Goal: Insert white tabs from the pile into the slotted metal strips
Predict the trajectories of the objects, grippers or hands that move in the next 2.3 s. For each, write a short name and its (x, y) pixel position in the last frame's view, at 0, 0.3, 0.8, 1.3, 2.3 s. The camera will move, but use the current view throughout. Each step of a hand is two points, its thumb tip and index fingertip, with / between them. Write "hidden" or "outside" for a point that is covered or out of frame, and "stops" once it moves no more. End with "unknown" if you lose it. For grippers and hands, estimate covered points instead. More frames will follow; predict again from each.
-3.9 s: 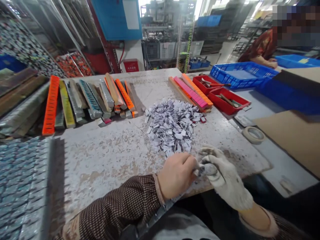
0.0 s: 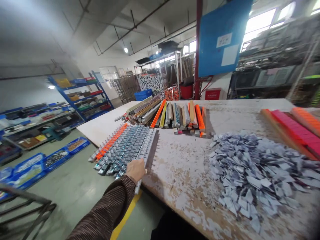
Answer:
slotted metal strip filled with tabs: (145, 155) (148, 149) (153, 141) stops
blue slotted metal strip: (176, 114) (176, 114) (188, 113) (210, 110) outside
left hand: (144, 170)/(143, 165) (153, 153)/(149, 152) unknown

